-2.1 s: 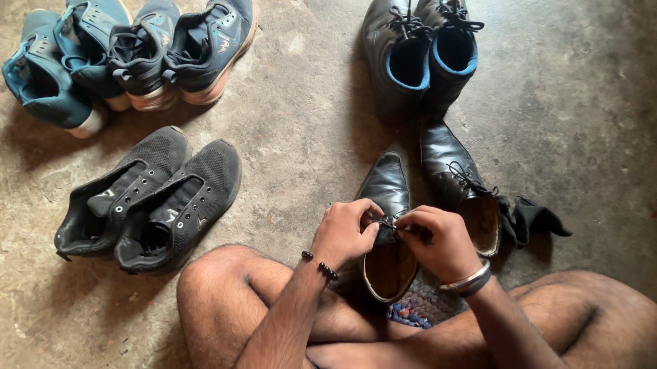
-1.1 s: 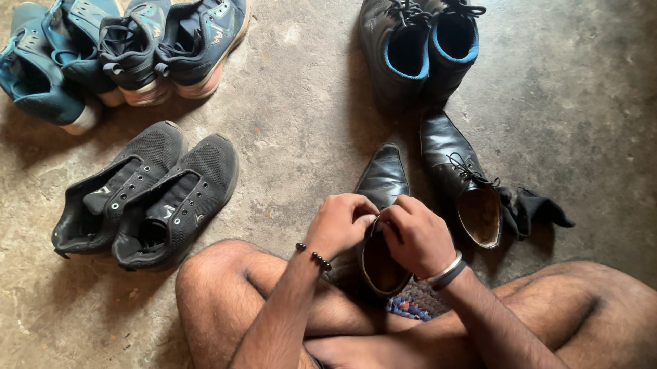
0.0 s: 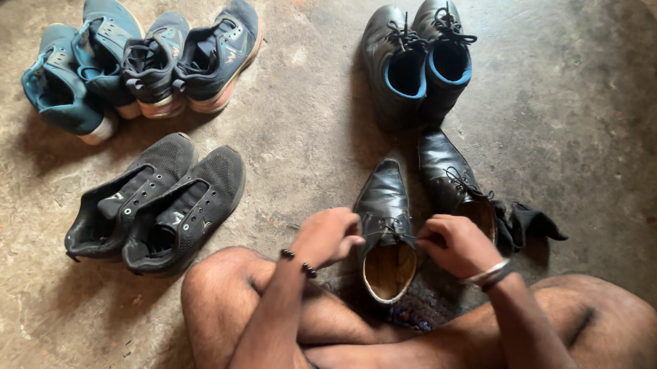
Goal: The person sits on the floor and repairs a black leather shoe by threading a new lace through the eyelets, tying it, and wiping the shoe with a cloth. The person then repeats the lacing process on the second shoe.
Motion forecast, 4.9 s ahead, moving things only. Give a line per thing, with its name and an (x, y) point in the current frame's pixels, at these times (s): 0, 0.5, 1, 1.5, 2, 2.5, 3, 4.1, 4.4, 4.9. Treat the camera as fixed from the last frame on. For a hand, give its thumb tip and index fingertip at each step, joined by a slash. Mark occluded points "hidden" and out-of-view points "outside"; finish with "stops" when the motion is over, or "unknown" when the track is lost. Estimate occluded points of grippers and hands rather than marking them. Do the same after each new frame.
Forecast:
black leather dress shoe: (387, 231) (387, 231) (384, 215) stops
black shoelace: (390, 230) (388, 225) (384, 215) (383, 216) (388, 216) (390, 216) (388, 216) (391, 202) (394, 208) (400, 203)
left hand: (362, 242)/(353, 235) (372, 248)/(377, 189) (361, 227)/(364, 198) (358, 227)/(362, 205) (361, 225)/(368, 207) (364, 226)/(367, 207) (350, 218)/(335, 228) (384, 198)/(383, 159) (385, 203)/(368, 173) (399, 212)/(401, 198)
right hand: (422, 244)/(426, 239) (402, 250)/(410, 201) (403, 224)/(408, 217) (404, 225)/(409, 213) (403, 224)/(408, 212) (408, 230)/(421, 221) (423, 223)/(430, 221) (396, 210)/(391, 201) (417, 187)/(412, 182) (416, 196)/(408, 191)

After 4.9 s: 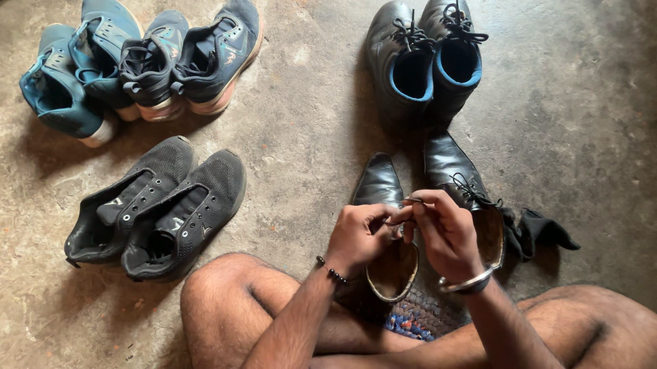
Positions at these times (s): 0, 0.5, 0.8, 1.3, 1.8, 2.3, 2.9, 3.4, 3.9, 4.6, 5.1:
black shoelace: (402, 213) (398, 210) (396, 219) (388, 219) (387, 223) (384, 225) (400, 220) (401, 211) (394, 214) (389, 219) (386, 220)
left hand: (401, 222)/(403, 208) (397, 228)/(392, 217) (403, 226)/(392, 222) (370, 224)/(363, 215) (358, 224)/(351, 208) (364, 228)/(357, 225) (395, 222)/(397, 218) (394, 220)/(401, 210) (393, 226)/(387, 206) (386, 220)/(388, 196) (385, 224)/(394, 194)
right hand: (418, 207)/(410, 201) (425, 202)/(416, 197) (417, 210)/(410, 205) (432, 212)/(422, 204) (421, 223)/(428, 209) (414, 228)/(419, 224) (424, 215)/(412, 213) (403, 216)/(395, 207) (404, 217)/(416, 211) (405, 222)/(411, 217) (401, 231)/(403, 225)

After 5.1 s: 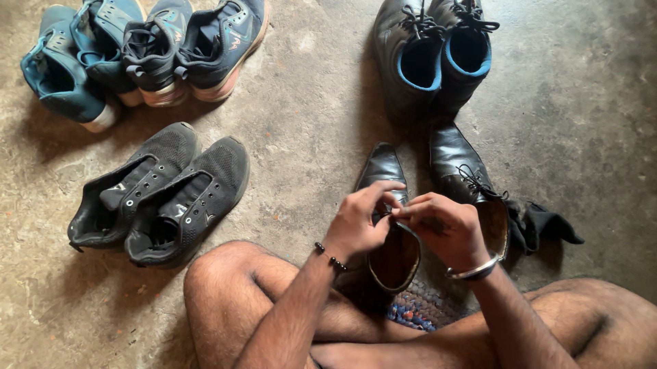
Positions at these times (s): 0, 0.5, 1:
left hand: (390, 217)/(401, 186) (391, 218)/(393, 187) (381, 205)/(374, 175)
right hand: (407, 224)/(409, 217) (407, 226)/(414, 226) (413, 226)/(421, 227)

